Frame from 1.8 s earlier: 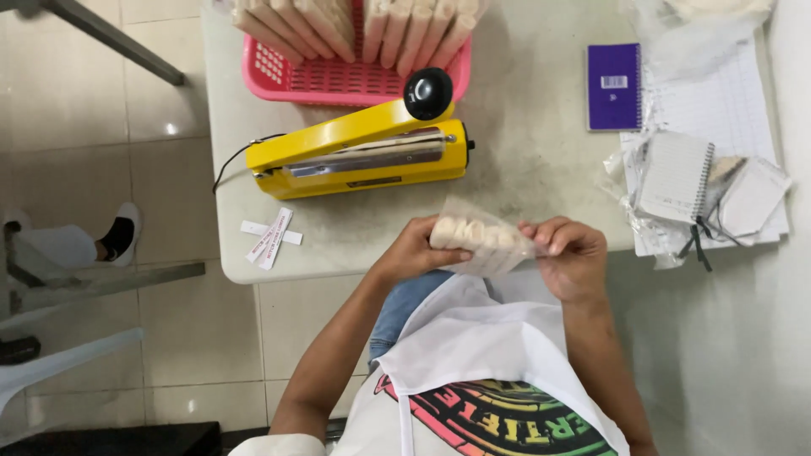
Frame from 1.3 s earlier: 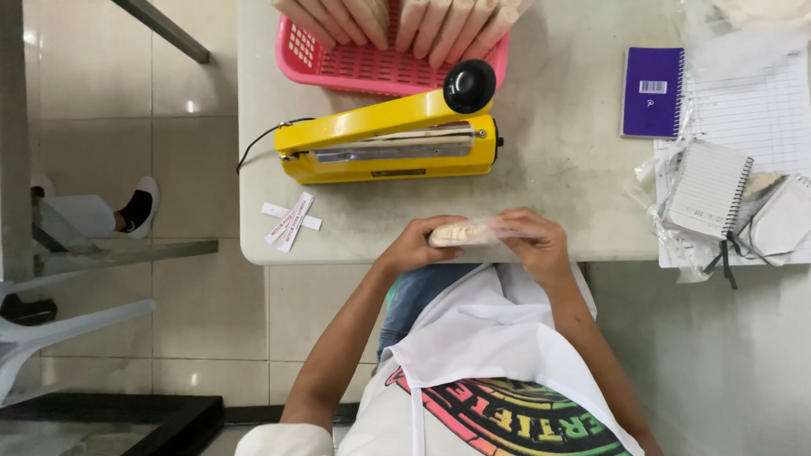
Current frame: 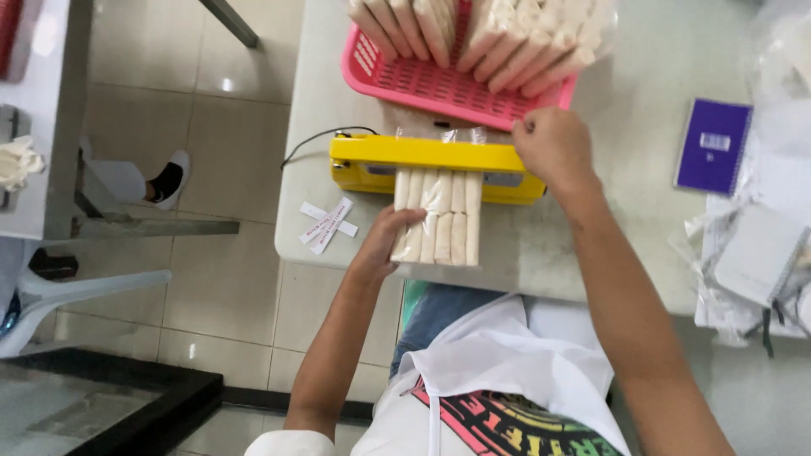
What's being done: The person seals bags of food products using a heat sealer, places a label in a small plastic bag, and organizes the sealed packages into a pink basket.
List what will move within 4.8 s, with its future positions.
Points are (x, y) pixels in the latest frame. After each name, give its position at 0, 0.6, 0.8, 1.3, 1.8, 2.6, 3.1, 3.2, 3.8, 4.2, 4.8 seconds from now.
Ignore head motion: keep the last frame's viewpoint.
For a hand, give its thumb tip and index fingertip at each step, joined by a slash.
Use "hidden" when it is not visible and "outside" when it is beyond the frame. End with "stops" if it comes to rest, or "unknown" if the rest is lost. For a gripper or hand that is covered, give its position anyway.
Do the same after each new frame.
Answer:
clear bag of spring rolls: (437, 213) (433, 218) (434, 212) (468, 250) (471, 265) (476, 253) (475, 257) (475, 255) (465, 265) (462, 264) (470, 267)
white printed paper label: (328, 225) (328, 225) (328, 225) (328, 225) (328, 225) (322, 225) (328, 223) (325, 224) hidden hidden (520, 275)
left hand: (426, 216)/(428, 207) (429, 210)/(428, 206) (431, 200)/(428, 198) (454, 278)/(454, 252) (330, 239)/(317, 238) (312, 225)/(312, 224) (314, 227)/(313, 227) (313, 230)/(311, 229) (431, 260)/(443, 267) (431, 255)/(444, 267) (496, 265)/(494, 269)
right hand: (506, 123)/(527, 144) (528, 127)/(531, 152) (530, 120)/(533, 144) (497, 255)/(501, 260) (493, 265)/(494, 266) (510, 255)/(507, 254) (510, 261)/(507, 260) (510, 260)/(506, 260) (516, 271)/(505, 266) stops

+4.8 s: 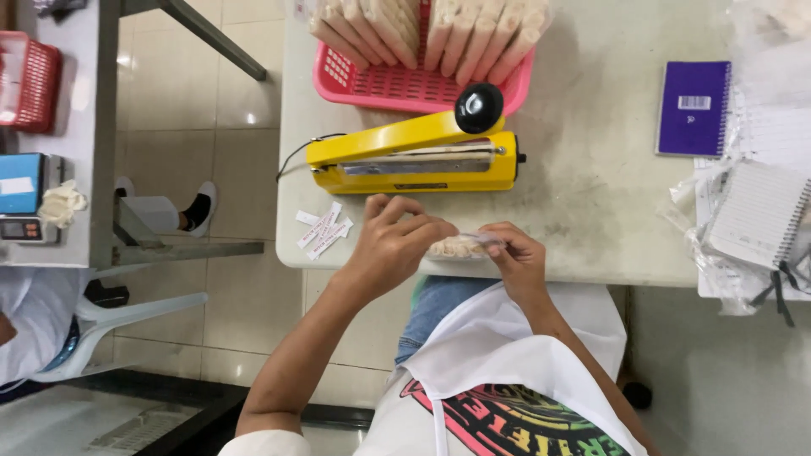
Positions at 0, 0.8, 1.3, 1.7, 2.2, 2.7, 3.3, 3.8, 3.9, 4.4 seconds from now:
clear bag of spring rolls: (457, 247) (468, 249) (461, 248) (466, 247) (465, 234) (426, 217) (424, 219) (428, 215) (424, 215) (331, 62)
white printed paper label: (474, 237) (472, 239) (467, 238) (470, 237) (461, 199) (415, 161) (412, 161) (418, 162) (414, 162) outside
left hand: (450, 229)/(451, 234) (452, 245)/(449, 244) (445, 238)/(445, 239) (445, 252)/(446, 233) (457, 246)/(453, 230) (404, 200)/(412, 195) (412, 196)/(414, 196) (410, 182)/(418, 189) (410, 185)/(415, 190) (314, 54)/(292, 53)
right hand: (489, 245)/(481, 239) (492, 245)/(484, 231) (491, 235)/(480, 229) (501, 233)/(479, 232) (499, 184)/(488, 193) (471, 55)/(463, 72) (489, 113)/(500, 131) (482, 105)/(497, 123) (474, 102)/(489, 115) (590, 199)/(590, 191)

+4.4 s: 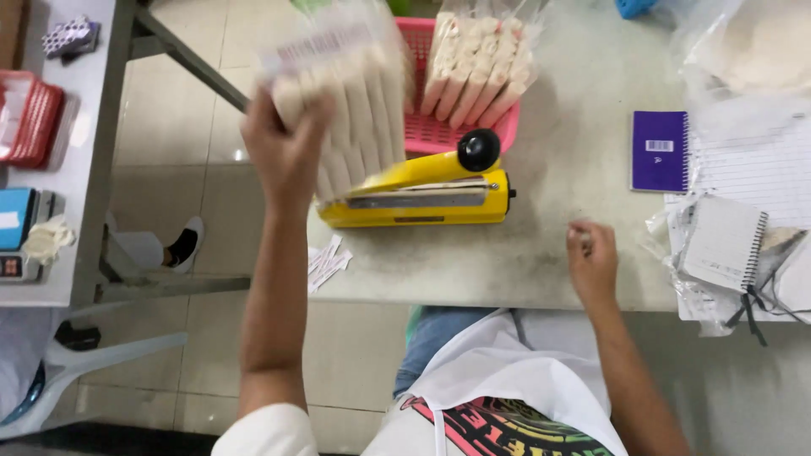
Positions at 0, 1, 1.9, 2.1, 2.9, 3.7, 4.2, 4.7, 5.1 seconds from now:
clear bag of spring rolls: (342, 108) (401, 61) stops
stack of bagged spring rolls: (479, 66) (483, 58) (495, 59) (488, 62) (492, 73) (671, 120) (612, 250) (596, 249) (607, 247)
clear bag of spring rolls: hidden hidden hidden hidden hidden hidden (624, 243) (602, 243) (611, 240)
left hand: (333, 101)/(314, 100) (437, 9)/(451, 37) outside/(483, 16) outside/(472, 30) (530, 64)/(499, 52) (720, 14)/(675, 48) (579, 207)/(574, 228) (529, 247)/(558, 248) (553, 244)/(588, 224)
right hand: (571, 229)/(571, 222) (534, 36)/(516, 56) (518, 66)/(509, 75) (519, 69)/(512, 76) (617, 219)/(599, 231) (690, 188)/(637, 166) (726, 236)/(656, 227) (628, 204)/(613, 224) (616, 244)/(602, 240)

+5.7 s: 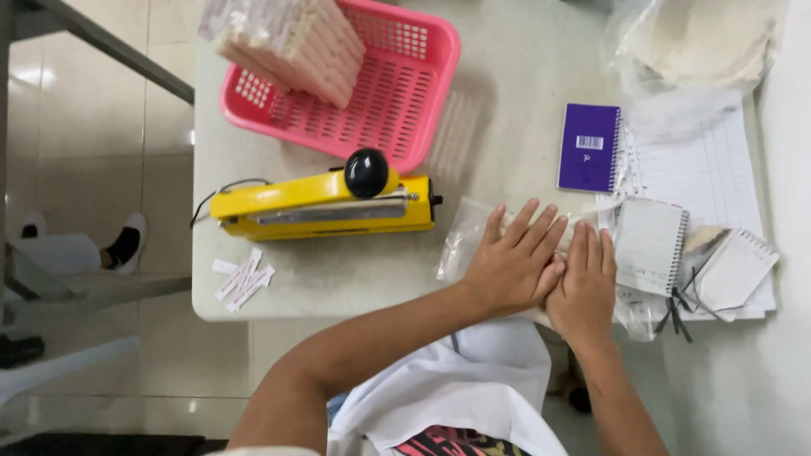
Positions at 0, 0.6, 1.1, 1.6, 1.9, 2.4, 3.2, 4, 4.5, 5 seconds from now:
clear bag of spring rolls: (539, 251) (530, 241) (543, 256) (537, 259) (521, 263) (516, 257) (537, 267) (552, 262) (560, 252) (557, 245)
left hand: (561, 260)/(565, 216) (562, 255)/(562, 209) (553, 248)/(554, 205) (475, 244)/(473, 213) (454, 284)/(457, 291) (438, 263)/(435, 252) (458, 279)/(468, 270) (494, 296)/(497, 300) (506, 286)/(532, 276) (498, 272)/(531, 265)
right hand: (555, 254)/(576, 223) (553, 246)/(578, 219) (552, 242)/(573, 240) (561, 246)/(628, 226) (469, 212)/(487, 212) (515, 226)/(529, 221) (499, 303)/(534, 264) (524, 299)/(538, 284) (526, 279)/(539, 265) (523, 272)/(541, 258)

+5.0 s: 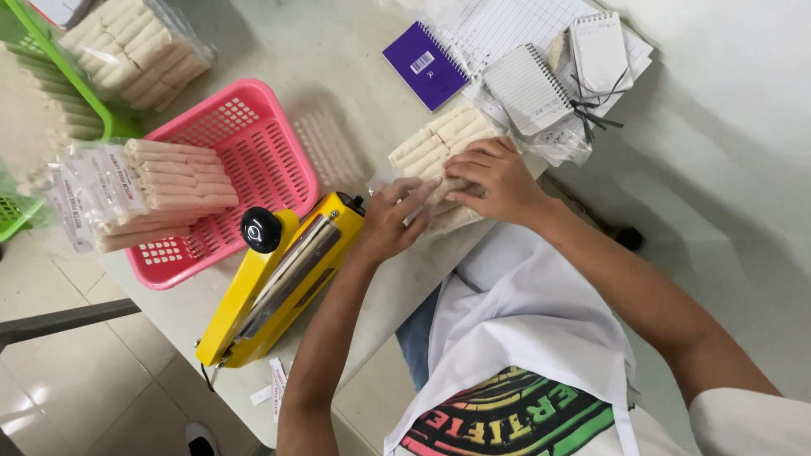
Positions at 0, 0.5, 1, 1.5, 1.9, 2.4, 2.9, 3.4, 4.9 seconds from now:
clear bag of spring rolls: (445, 153) (461, 157) (470, 159) (472, 159) (466, 169) (465, 167) (454, 176) (452, 179) (441, 159)
left hand: (428, 210)/(439, 183) (460, 223)/(464, 199) (478, 214)/(487, 204) (483, 211)/(480, 209) (468, 223)/(468, 223) (440, 322)/(444, 319) (412, 273)/(418, 257) (407, 207)/(406, 204) (441, 149)/(423, 125)
right hand: (444, 193)/(445, 172) (456, 230)/(467, 246) (463, 244)/(474, 263) (466, 247)/(476, 263) (464, 249)/(475, 266) (472, 234)/(459, 232) (441, 252)/(441, 246) (465, 135)/(486, 144) (465, 157)/(447, 124)

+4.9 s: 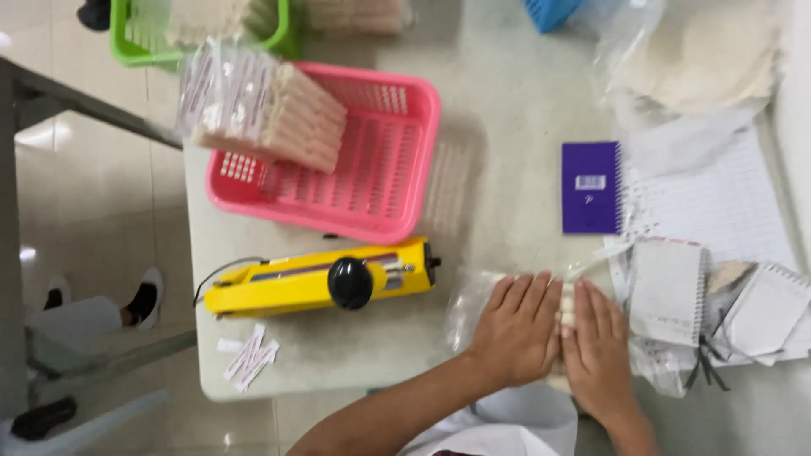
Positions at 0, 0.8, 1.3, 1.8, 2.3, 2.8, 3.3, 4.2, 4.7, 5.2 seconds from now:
clear bag of spring rolls: (547, 319) (549, 334) (530, 342) (530, 350) (531, 351) (531, 349) (523, 351) (366, 442) (371, 415) (371, 402)
left hand: (560, 325)/(559, 284) (441, 370)/(446, 364) (439, 339)/(445, 340) (421, 347)/(424, 332) (441, 328)/(450, 318) (452, 326)/(452, 327) outside outside/(311, 450) (362, 432)/(355, 408) (309, 414)/(309, 403)
right hand: (568, 328)/(576, 286) (526, 294)/(534, 282) (468, 292)/(482, 276) (479, 293)/(494, 288) (482, 298)/(489, 295) (490, 305)/(495, 293) (465, 305)/(485, 306) (387, 428)/(385, 416) (414, 404)/(403, 392) (395, 391)/(399, 382)

